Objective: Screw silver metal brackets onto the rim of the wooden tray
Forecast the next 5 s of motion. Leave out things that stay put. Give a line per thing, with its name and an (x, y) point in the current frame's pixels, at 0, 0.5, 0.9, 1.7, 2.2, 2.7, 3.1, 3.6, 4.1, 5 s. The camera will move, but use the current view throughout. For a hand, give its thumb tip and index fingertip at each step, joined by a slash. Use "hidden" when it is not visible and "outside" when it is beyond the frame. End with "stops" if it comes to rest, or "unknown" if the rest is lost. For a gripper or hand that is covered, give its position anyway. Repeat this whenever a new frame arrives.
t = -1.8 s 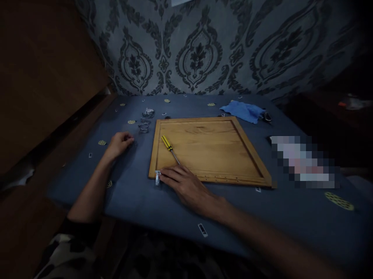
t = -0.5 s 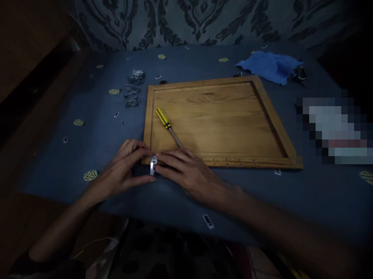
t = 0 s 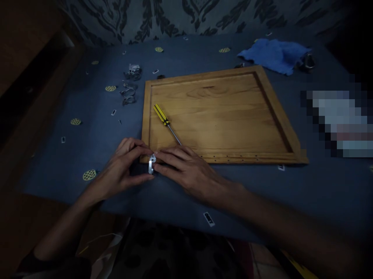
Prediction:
small dark screw: (120, 122) (120, 122) hidden hidden hidden hidden hidden hidden (137, 141) hidden
left hand: (154, 174)/(153, 155) (154, 177)/(153, 155) (123, 132)/(122, 127) (121, 117)/(118, 119) (120, 123)/(119, 126) (117, 128)/(118, 128) (116, 126)/(120, 126) (120, 127)/(122, 127) (138, 144)/(135, 142) (150, 157)/(154, 157)

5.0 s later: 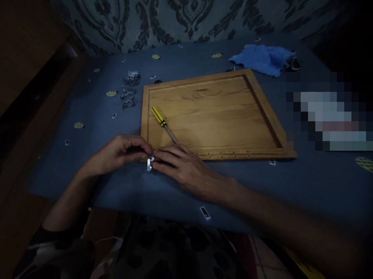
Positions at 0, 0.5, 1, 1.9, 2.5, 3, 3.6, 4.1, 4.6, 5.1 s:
left hand: (148, 155)/(152, 155) (152, 144)/(156, 142) (152, 179)/(152, 153) (154, 173)/(152, 155) stops
right hand: (161, 169)/(150, 165) (162, 168)/(150, 166) (162, 170)/(149, 166) (159, 148)/(157, 154) (157, 150)/(152, 156) (155, 151)/(152, 153) (155, 153)/(156, 156) (151, 158)/(155, 160) (147, 157)/(156, 160) (147, 155)/(154, 160)

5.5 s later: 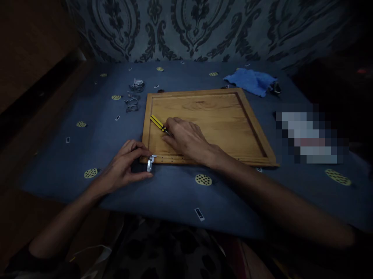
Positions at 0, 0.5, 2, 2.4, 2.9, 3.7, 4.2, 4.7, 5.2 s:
yellow and black screwdriver: (164, 129) (155, 121) (142, 140) (145, 140) (142, 138) (144, 139) (148, 134) stops
right hand: (165, 134)/(165, 128) (151, 129)/(149, 106) (139, 146)/(144, 141) (140, 145)/(142, 132) (128, 142)/(148, 142) (127, 148)/(136, 141) (133, 138)/(146, 139) (132, 140)/(148, 141) (134, 138)/(144, 140)

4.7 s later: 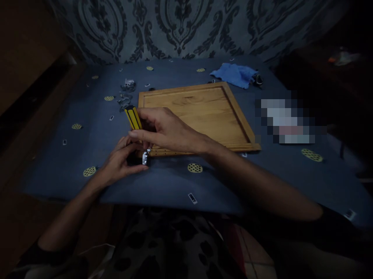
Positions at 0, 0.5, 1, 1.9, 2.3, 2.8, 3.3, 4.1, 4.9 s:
right hand: (125, 134)/(140, 135) (127, 132)/(136, 133) (124, 131)/(139, 133) (126, 129)/(137, 131) (127, 130)/(138, 132) (124, 135)/(138, 132) (123, 138)/(135, 135) (126, 136)/(130, 131) (129, 133)/(133, 130)

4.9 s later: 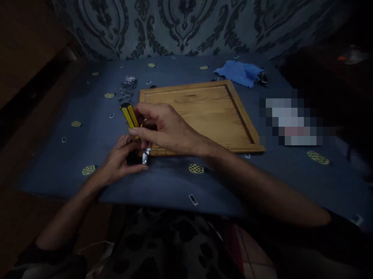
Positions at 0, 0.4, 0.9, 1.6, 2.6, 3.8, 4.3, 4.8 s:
yellow and black screwdriver: (134, 127) (134, 127) (136, 131) (137, 127) (137, 127) (137, 129) (140, 117) (140, 123)
right hand: (128, 131)/(133, 128) (128, 129)/(137, 129) (129, 135)/(137, 135) (126, 130)/(136, 128) (125, 131)/(140, 125) (126, 132)/(137, 128) (120, 118)/(143, 118) (124, 123)/(141, 124)

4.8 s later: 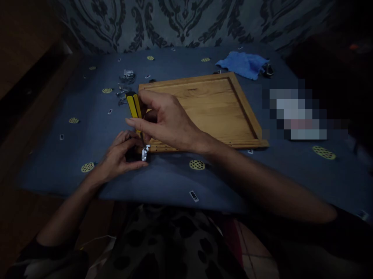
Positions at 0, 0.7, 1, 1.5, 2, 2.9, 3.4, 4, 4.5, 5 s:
yellow and black screwdriver: (137, 118) (133, 126) (153, 105) (163, 128) (157, 127) (158, 128) (164, 109) (143, 112) (148, 118) (146, 122)
right hand: (121, 118)/(139, 118) (116, 130)/(141, 123) (133, 101)/(147, 106) (157, 130)/(159, 125) (145, 148)/(143, 150) (157, 131)/(156, 122) (158, 110)/(166, 109) (136, 113)/(147, 115) (142, 122)/(148, 119) (142, 126)/(147, 123)

